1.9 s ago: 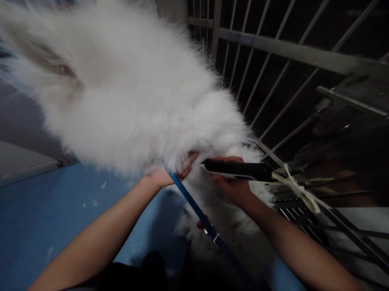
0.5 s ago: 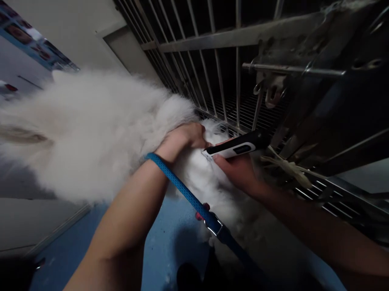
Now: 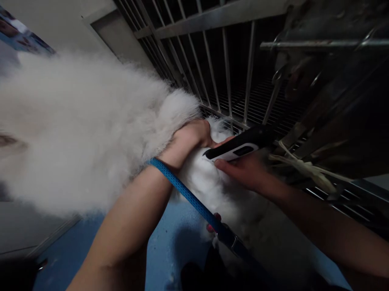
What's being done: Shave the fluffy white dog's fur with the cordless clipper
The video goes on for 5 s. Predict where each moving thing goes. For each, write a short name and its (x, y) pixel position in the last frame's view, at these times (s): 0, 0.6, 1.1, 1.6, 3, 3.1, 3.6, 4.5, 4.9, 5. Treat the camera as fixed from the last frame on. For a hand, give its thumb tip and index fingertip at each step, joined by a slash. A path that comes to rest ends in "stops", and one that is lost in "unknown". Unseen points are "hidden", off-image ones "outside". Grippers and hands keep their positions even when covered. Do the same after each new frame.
black and white cordless clipper: (237, 146) (233, 152) (243, 149) (228, 167) (245, 188) (262, 183) (240, 198) (229, 214) (227, 217) (250, 204)
left hand: (215, 149)/(202, 138) (221, 151)/(202, 139) (226, 150)/(203, 137) unknown
right hand: (214, 160)/(213, 151) (213, 165)/(211, 154) (215, 164)/(214, 155) (214, 177)/(213, 166) (222, 192)/(225, 175) (226, 188)/(232, 171) (220, 197)/(221, 178) (215, 207)/(215, 190) (214, 212)/(213, 200) (216, 204)/(215, 191)

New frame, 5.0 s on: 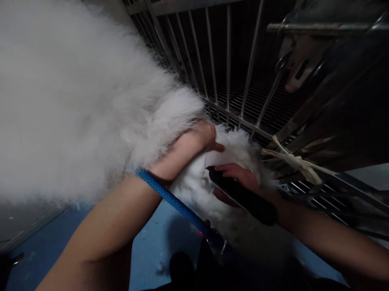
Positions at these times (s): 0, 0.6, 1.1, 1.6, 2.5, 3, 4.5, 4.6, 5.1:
black and white cordless clipper: (241, 195) (217, 212) (255, 197) (232, 204) (233, 215) (233, 219) (213, 218) (225, 222) (224, 203)
left hand: (224, 150)/(204, 139) (224, 151)/(205, 139) (227, 158)/(222, 137) (226, 157)/(211, 141) (230, 154)/(211, 141) (228, 174)/(232, 144) (232, 166)/(224, 140) (228, 168)/(226, 139) (225, 162)/(219, 138)
right hand: (208, 195)/(208, 182) (206, 202)/(205, 193) (223, 194)/(226, 180) (215, 201)/(217, 192) (213, 205)/(213, 197) (221, 204)/(214, 192) (211, 212)/(207, 204) (211, 211)/(210, 204) (207, 204)/(211, 187)

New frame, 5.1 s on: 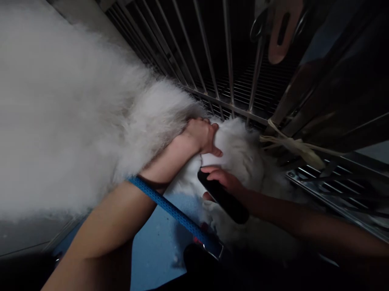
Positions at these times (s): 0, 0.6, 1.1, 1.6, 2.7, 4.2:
black and white cordless clipper: (222, 196) (225, 199) (212, 205) (213, 209) (216, 222) (227, 213)
left hand: (223, 154)/(215, 130) (226, 153)/(213, 131) (226, 153)/(214, 130) (226, 153)/(214, 131) (227, 163)/(226, 140) (226, 171)/(232, 144)
right hand: (205, 199)/(208, 182) (203, 199)/(205, 184) (202, 200)/(201, 188) (201, 199)/(198, 191) (209, 210)/(206, 207) (215, 204)/(210, 198)

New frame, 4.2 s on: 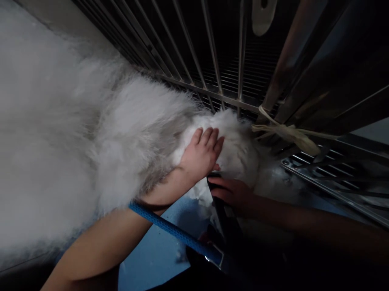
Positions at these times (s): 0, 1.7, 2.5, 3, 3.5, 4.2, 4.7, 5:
black and white cordless clipper: (224, 208) (214, 210) (209, 215) (213, 211) (216, 213) (225, 218) (214, 210) (215, 209)
left hand: (219, 165)/(223, 137) (221, 159)/(215, 128) (225, 157)/(218, 128) (225, 158)/(220, 128) (226, 155)/(220, 127) (223, 172)/(228, 154) (228, 170)/(224, 145) (231, 167)/(224, 144)
right hand: (211, 200)/(206, 195) (206, 204)/(201, 198) (203, 200)/(196, 197) (207, 203)/(199, 196) (217, 213)/(208, 201) (217, 210)/(211, 204) (213, 202)/(207, 196) (213, 203)/(205, 194)

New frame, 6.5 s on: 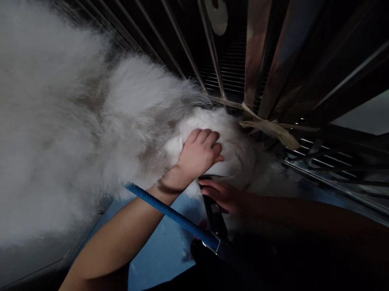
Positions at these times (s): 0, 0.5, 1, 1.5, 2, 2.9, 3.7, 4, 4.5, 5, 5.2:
black and white cordless clipper: (213, 209) (203, 201) (215, 204) (224, 205) (215, 208) (212, 202) (204, 204) (223, 206) (231, 212) (239, 203) (237, 204)
left hand: (224, 153)/(216, 149) (225, 160)/(214, 149) (222, 163)/(214, 158) (223, 159)/(217, 155) (225, 158)/(220, 153) (225, 157)/(221, 152) (225, 159)/(218, 153) (227, 168)/(219, 155) (219, 159)/(215, 158) (213, 154)/(215, 158) (214, 155)/(215, 159)
right hand: (206, 198)/(198, 191) (204, 197)/(195, 192) (216, 201)/(206, 188) (214, 198)/(207, 186) (215, 202)/(206, 192) (210, 199)/(201, 190) (206, 199)/(197, 192) (217, 206)/(208, 192) (222, 206)/(212, 191) (222, 202)/(217, 193) (220, 200)/(216, 189)

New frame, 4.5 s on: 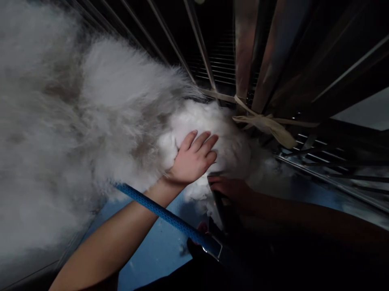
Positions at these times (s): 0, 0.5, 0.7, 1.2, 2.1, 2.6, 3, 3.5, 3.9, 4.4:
black and white cordless clipper: (226, 207) (234, 199) (233, 199) (229, 190) (242, 195) (240, 195) (228, 193) (226, 200) (227, 196) (221, 195)
left hand: (214, 156)/(211, 155) (209, 151)/(210, 154) (209, 152)/(211, 156) (212, 146)/(218, 148) (213, 145)/(218, 148) (221, 147)/(218, 150) (218, 148)/(216, 151) stops
right hand: (217, 202)/(208, 188) (218, 198)/(214, 189) (216, 196)/(212, 185) (224, 190)/(217, 180) (234, 190)/(222, 186) (228, 187)/(218, 184) (226, 194)/(214, 184) (223, 197)/(213, 188) (220, 191)/(210, 183) (221, 194)/(213, 187)

